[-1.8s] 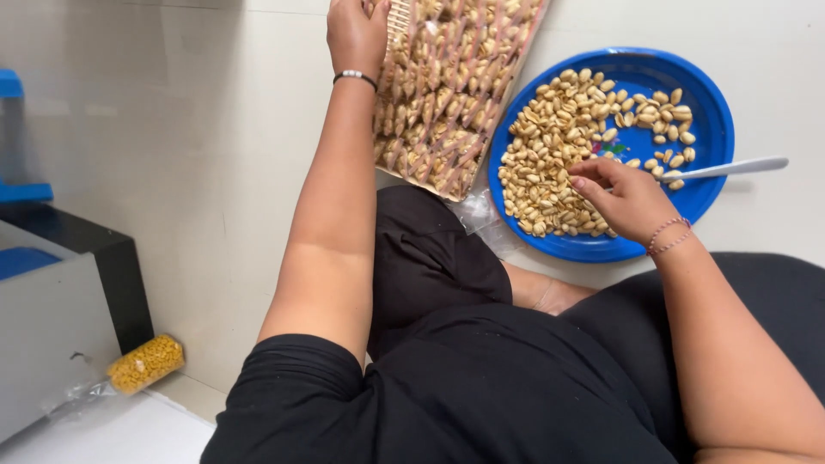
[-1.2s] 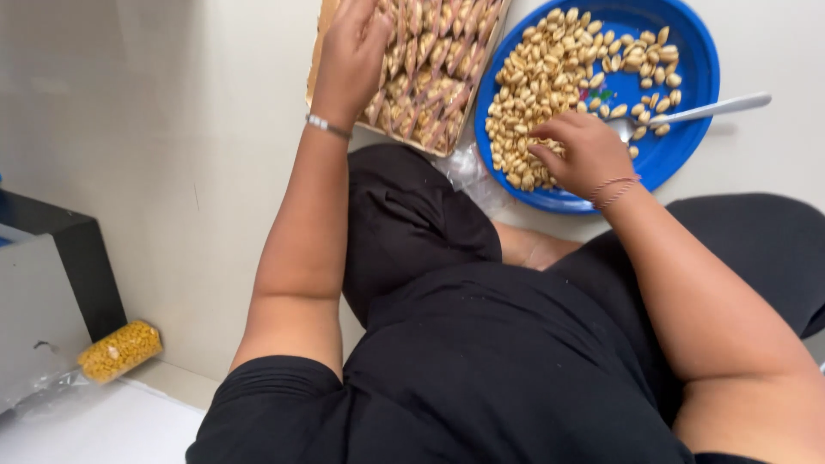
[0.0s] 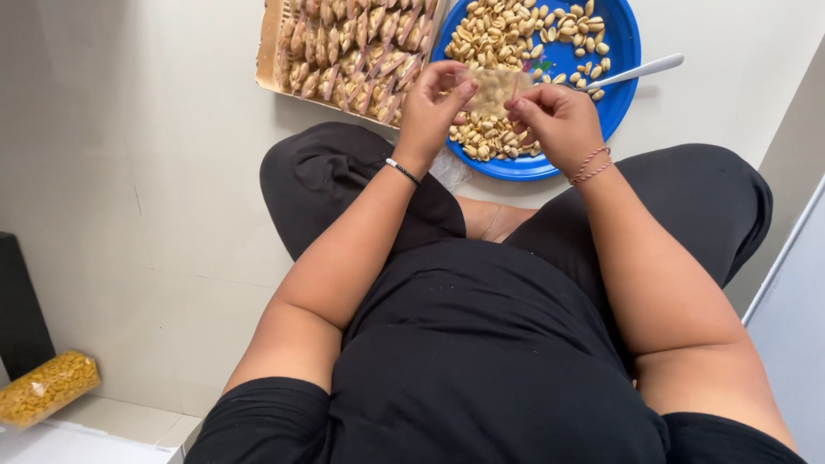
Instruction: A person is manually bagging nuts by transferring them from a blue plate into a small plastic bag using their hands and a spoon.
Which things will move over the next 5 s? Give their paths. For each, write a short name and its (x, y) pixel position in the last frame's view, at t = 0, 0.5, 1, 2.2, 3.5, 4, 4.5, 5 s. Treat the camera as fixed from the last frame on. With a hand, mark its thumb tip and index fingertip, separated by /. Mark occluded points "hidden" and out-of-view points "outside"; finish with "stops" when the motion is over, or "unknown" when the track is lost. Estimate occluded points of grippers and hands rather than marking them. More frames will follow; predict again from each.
metal spoon: (616, 79) (616, 79) (616, 79) (616, 79) (567, 70) outside (568, 67) (530, 130)
small clear plastic bag: (495, 92) (505, 94) (513, 94) (494, 104) (458, 71) (472, 76) stops
left hand: (470, 87)/(465, 70) (494, 116)/(493, 116) (490, 114)/(493, 115) (495, 138)/(506, 75) (481, 89)/(458, 40) (493, 92)/(474, 43) stops
right hand: (516, 105)/(511, 105) (499, 117)/(521, 128) (507, 121)/(511, 125) (510, 118)/(498, 111) (578, 48)/(574, 52) outside (604, 53)/(590, 53) (546, 122)/(539, 115)

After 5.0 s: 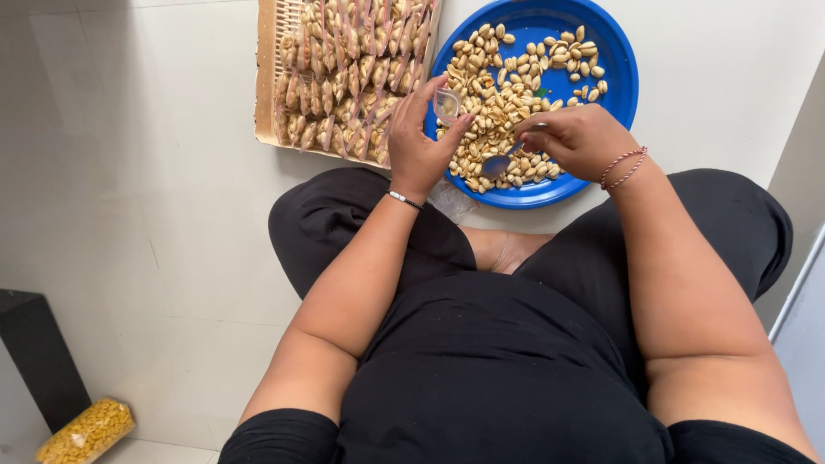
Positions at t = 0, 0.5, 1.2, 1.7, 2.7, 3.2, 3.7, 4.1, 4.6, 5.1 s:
metal spoon: (516, 147) (628, 58) (587, 64) (551, 81) (526, 111) (529, 124) (525, 123) (516, 133) (508, 130) (596, 45)
small clear plastic bag: (446, 106) (465, 124) (464, 126) (468, 127) (476, 127) (478, 128) (472, 131) (470, 135) stops
left hand: (469, 118)/(445, 79) (481, 139)/(468, 98) (475, 141)/(463, 102) (478, 142)/(464, 105) (489, 141)/(471, 117) (495, 140)/(472, 114) (490, 139)/(475, 116) (492, 138)/(473, 118) stops
right hand: (528, 140)/(521, 133) (675, 22)/(658, 33) (643, 21)/(615, 35) (589, 47)/(577, 55) (546, 90)/(544, 94) (559, 104)/(553, 105) (558, 103)/(554, 102) (550, 122)/(536, 120) (537, 117)/(524, 120) (648, 16)/(633, 23)

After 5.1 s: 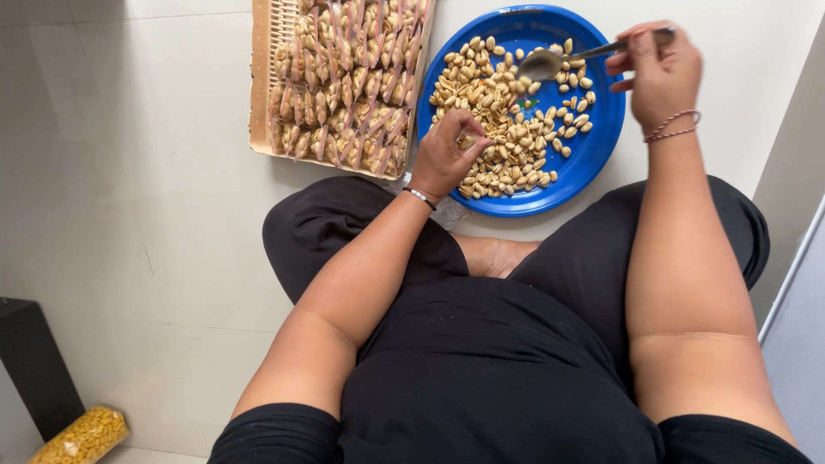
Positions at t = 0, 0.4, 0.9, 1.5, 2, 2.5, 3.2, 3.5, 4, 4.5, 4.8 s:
metal spoon: (590, 53) (587, 70) (543, 106) (500, 135) (491, 140) (478, 148) (553, 105) (603, 92) (582, 104) stops
small clear plastic bag: (468, 139) (469, 140) (481, 142) (473, 141) (470, 138) (469, 141) (469, 139) (466, 133) (473, 154) (485, 136) (486, 144)
left hand: (489, 142)/(474, 127) (491, 144)/(474, 127) (477, 149)/(477, 126) (491, 144)/(475, 125) (495, 141)/(473, 124) (492, 142)/(471, 123) (488, 140)/(473, 121) (480, 132)/(465, 83) (486, 127)/(476, 72) (486, 142)/(487, 114) (489, 146)/(491, 125)
right hand: (639, 27)/(624, 33) (641, 35)/(616, 44) (576, 62)/(571, 75) (537, 116)/(528, 121) (526, 139)/(520, 133) (505, 147)/(499, 144) (605, 83)/(592, 82) (653, 75)/(641, 70) (547, 115)/(546, 106) (501, 125)/(503, 119) (501, 133)/(502, 127)

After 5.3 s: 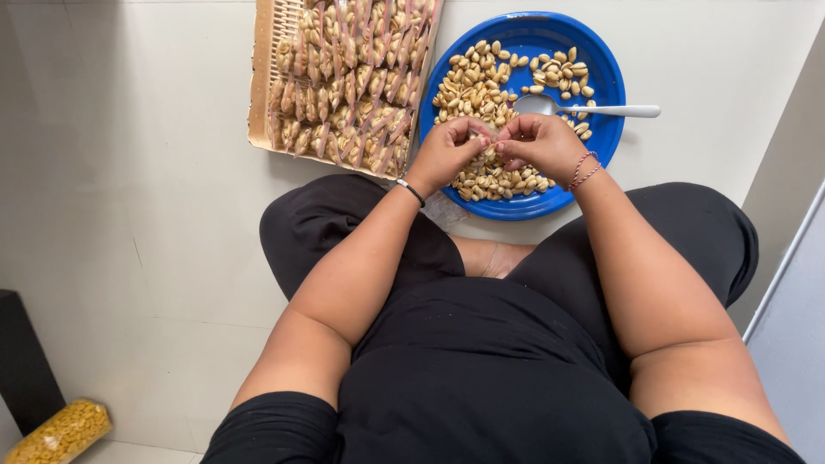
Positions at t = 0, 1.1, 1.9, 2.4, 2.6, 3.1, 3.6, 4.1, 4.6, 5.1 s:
small clear plastic bag: (489, 151) (488, 153) (492, 127) (478, 124) (478, 123) (489, 127) (488, 127) (492, 126) (493, 128) (489, 122)
left hand: (484, 143)/(491, 134) (486, 138)/(490, 139) (494, 146)/(487, 114) (475, 128)/(483, 108) (483, 132)/(480, 97) (487, 128)/(484, 115) (481, 123)/(477, 117) (486, 127)/(478, 116) (491, 133)/(483, 116) (476, 129)/(473, 101)
right hand: (499, 148)/(503, 143) (498, 147)/(498, 145) (495, 136)/(505, 126) (487, 142)/(483, 129) (488, 144)/(500, 127) (487, 149)/(495, 134) (496, 139)/(496, 126) (505, 123)/(504, 120) (493, 142)/(495, 122) (516, 150)/(501, 102)

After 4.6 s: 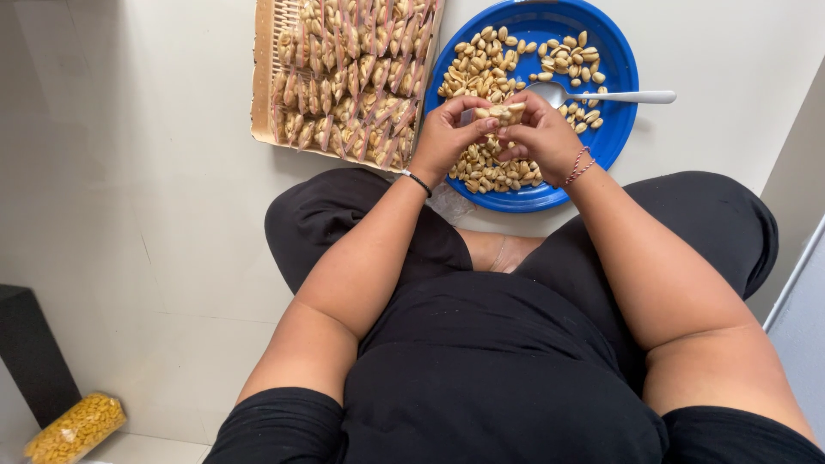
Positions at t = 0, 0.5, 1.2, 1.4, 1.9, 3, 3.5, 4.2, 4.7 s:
small clear plastic bag: (500, 115) (496, 108) (490, 99) (319, 16) (285, 4) hidden hidden hidden hidden
small clear plastic bag: hidden hidden hidden hidden hidden hidden (453, 186) (501, 180) (504, 127)
left hand: (498, 120)/(490, 103) (482, 116)/(480, 87) (481, 106)/(475, 91) (317, 18)/(312, 16) (289, 9)/(293, 22) (442, 137)/(445, 124) (436, 165)/(441, 165) (486, 173)/(480, 160) (486, 119)/(483, 113)
right hand: (500, 129)/(503, 109) (524, 137)/(508, 87) (511, 112)/(506, 96) (514, 115)/(505, 108) (499, 132)/(492, 124) (466, 186)/(459, 181) (469, 190)/(464, 179) (515, 166)/(516, 168) (532, 123)/(529, 120)

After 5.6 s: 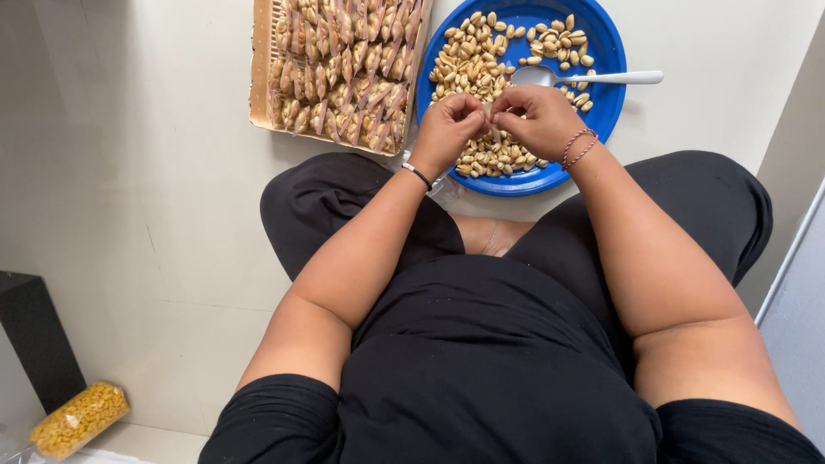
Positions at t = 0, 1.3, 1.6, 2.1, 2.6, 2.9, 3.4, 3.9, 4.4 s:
metal spoon: (586, 79) (586, 79) (586, 79) (586, 79) (586, 79) (589, 79) (588, 62) (585, 67) (540, 156)
small clear plastic bag: (489, 126) (480, 112) (483, 103) (480, 106) (476, 102) (456, 80) (447, 76) (447, 74) (453, 64)
left hand: (481, 116)/(485, 117) (467, 117)/(462, 129) (489, 134)/(489, 75) (489, 123)/(494, 80) (484, 112)/(486, 76) (476, 94)/(459, 57) (465, 88)/(448, 54) (462, 87)/(448, 53) (471, 80)/(452, 42)
right hand: (498, 119)/(497, 120) (490, 118)/(498, 116) (491, 122)/(492, 115) (494, 119)/(487, 106) (489, 111)/(486, 105) (639, 49)/(670, 16) (631, 43)/(641, 36) (618, 26)/(602, 44) (558, 116)/(550, 155)

